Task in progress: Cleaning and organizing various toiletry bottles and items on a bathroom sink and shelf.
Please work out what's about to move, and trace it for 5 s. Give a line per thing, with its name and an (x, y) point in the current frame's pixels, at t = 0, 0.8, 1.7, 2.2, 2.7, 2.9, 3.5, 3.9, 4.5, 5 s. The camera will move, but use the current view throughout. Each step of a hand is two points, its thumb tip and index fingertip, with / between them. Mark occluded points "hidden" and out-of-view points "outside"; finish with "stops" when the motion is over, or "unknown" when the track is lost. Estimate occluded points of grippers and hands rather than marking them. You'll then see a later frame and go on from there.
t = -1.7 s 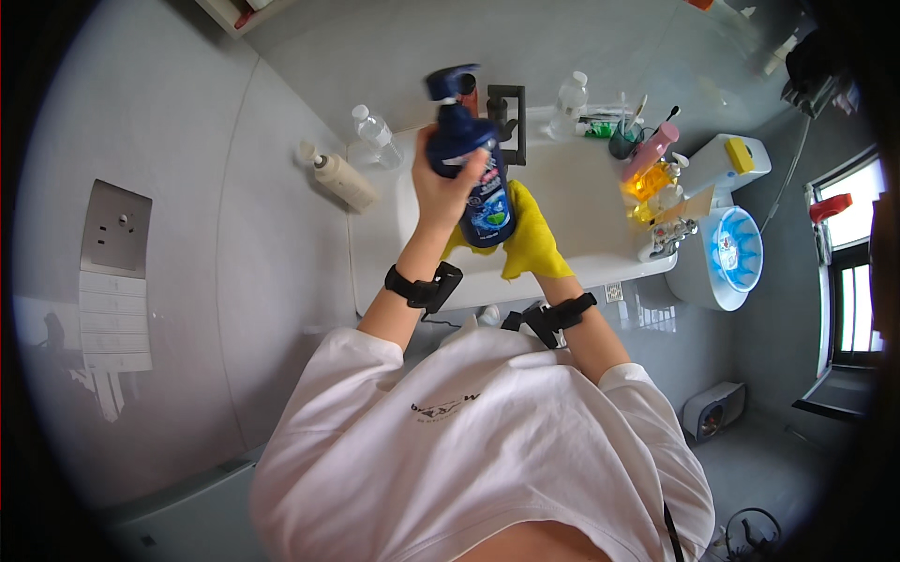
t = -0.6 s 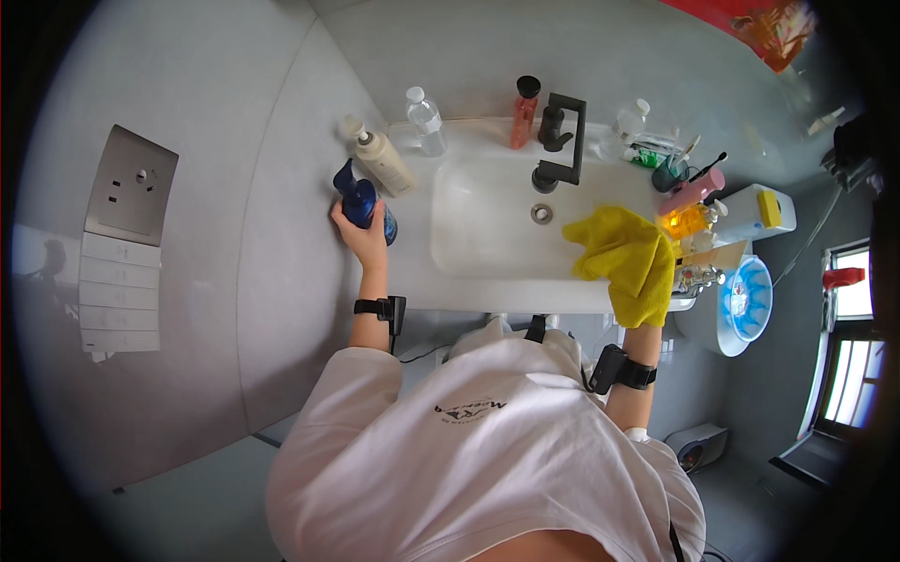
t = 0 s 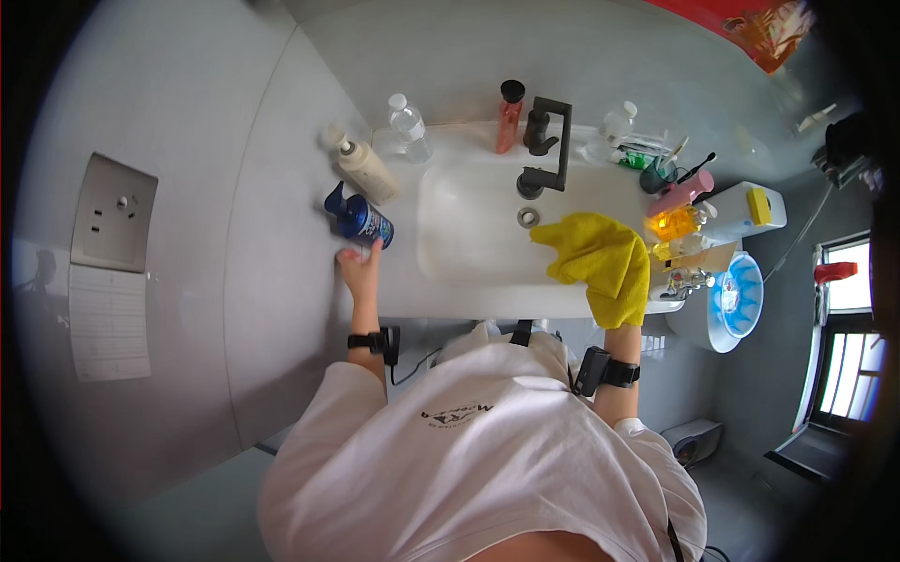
yellow cleaning cloth: (600, 261) (650, 329) (495, 227) (541, 223) (534, 277) (543, 264) (555, 261) (582, 233) (523, 242) (494, 261)
clear orange bottle with black cap: (508, 118) (510, 105) (470, 174) (500, 254) (488, 205) (522, 214) (552, 225) (580, 235) (484, 278) (358, 277)
left hand: (378, 241)/(351, 247) (518, 139)/(505, 124) (490, 241)/(481, 197) (499, 277)/(505, 219) (477, 186)/(487, 182) (514, 207)/(504, 166) (521, 193)/(508, 179) (550, 219)/(547, 199) (515, 266)/(504, 233) (379, 267)/(358, 264)
right hand: (595, 262)/(608, 238) (687, 319)/(666, 293) (496, 202)/(482, 181) (501, 212)/(495, 177) (501, 265)/(515, 246) (517, 252)/(530, 231) (521, 246)/(529, 217) (564, 221)/(564, 192) (557, 205)/(534, 201) (544, 241)/(509, 236)

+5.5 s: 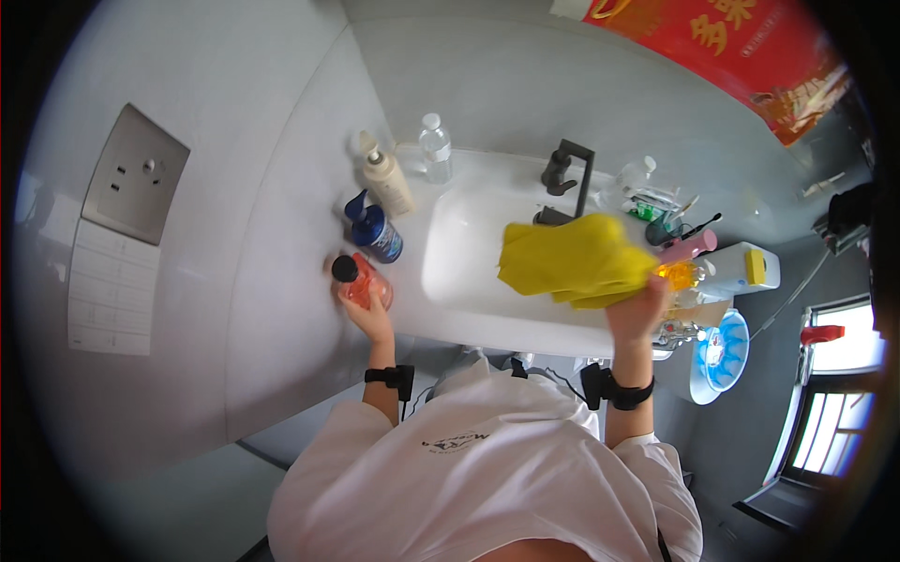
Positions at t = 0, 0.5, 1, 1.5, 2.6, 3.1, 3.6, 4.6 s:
yellow cleaning cloth: (577, 259) (590, 261) (623, 276) (637, 319) (593, 282) (549, 267) (567, 301) (631, 277)
cream and yellow tube: hidden outside outside outside (533, 237) (528, 212) (565, 226) (575, 297)
left hand: (373, 281)/(347, 279) (379, 295)/(352, 288) (419, 341)/(415, 340) outside (508, 218)/(534, 214) (522, 230)/(521, 203) (555, 247)/(554, 215) (572, 276)/(574, 262)
right hand: (652, 276)/(635, 245) (626, 248)/(600, 227) (649, 271)/(628, 250) (654, 313)/(635, 299) (572, 260)/(571, 254) (518, 263)/(534, 236) (548, 268)/(565, 242) (607, 246)/(615, 238)

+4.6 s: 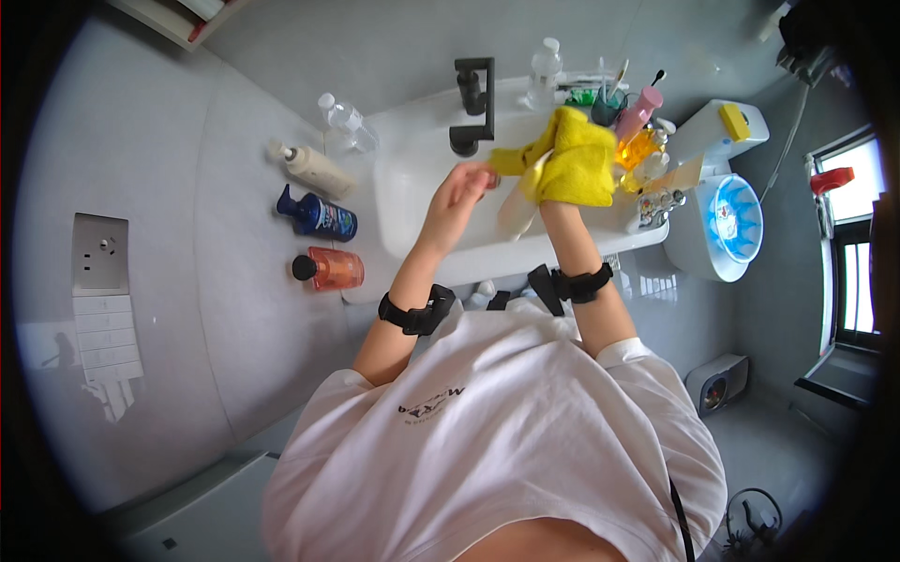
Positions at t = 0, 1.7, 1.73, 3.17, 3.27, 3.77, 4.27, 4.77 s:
yellow cleaning cloth: (574, 159) (562, 205) (574, 212) (616, 228) (619, 210) (573, 199) (585, 227) (598, 207)
cream and yellow tube: (522, 201) (478, 171) (481, 170) (504, 81) stops
left hand: (486, 178)/(492, 164) (507, 180)/(461, 155) (508, 177)/(463, 153) (567, 190)/(566, 180) (549, 200)/(554, 194) outside outside outside
right hand: (533, 138)/(540, 127) (573, 211)/(564, 209) (584, 225)/(576, 221) (633, 253)/(631, 240) (609, 207)/(606, 195) (611, 189)/(593, 165) (607, 213)/(590, 189) (615, 196)/(592, 164)

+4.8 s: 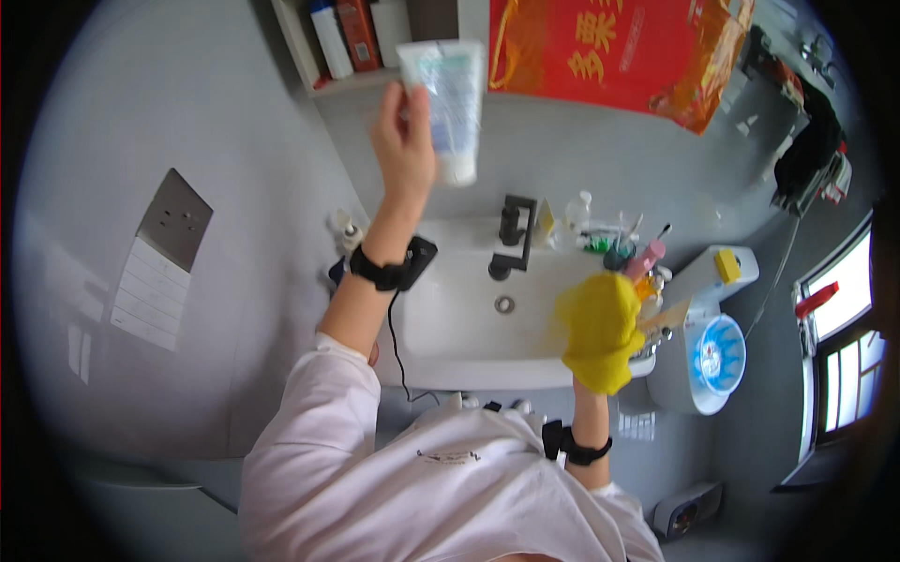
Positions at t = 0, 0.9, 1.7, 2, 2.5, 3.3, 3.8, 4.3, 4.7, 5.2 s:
yellow cleaning cloth: (600, 329) (548, 294) (556, 323) (560, 322) (553, 293) (549, 306) (560, 286) (563, 314) (560, 317) (581, 332)
white Nivea tube: (447, 110) (525, 286) (531, 305) (539, 306) (521, 292) (509, 278) (491, 265) (520, 275) (539, 302) (551, 286)
left hand: (424, 95)/(426, 108) (523, 289)/(527, 266) (518, 303)/(528, 309) (528, 304)/(536, 286) (528, 318)/(526, 282) (506, 279)/(499, 276) (498, 279)/(494, 267) (527, 289)/(522, 277) (544, 310)/(542, 296) (551, 293)/(551, 283)
right hand: (615, 321)/(601, 296) (542, 268)/(530, 261) (539, 309)/(546, 296) (539, 313)/(543, 293) (536, 281)/(542, 268) (526, 299)/(536, 277) (544, 289)/(555, 264) (561, 289)/(569, 279) (578, 286)/(559, 284) (572, 320)/(580, 309)

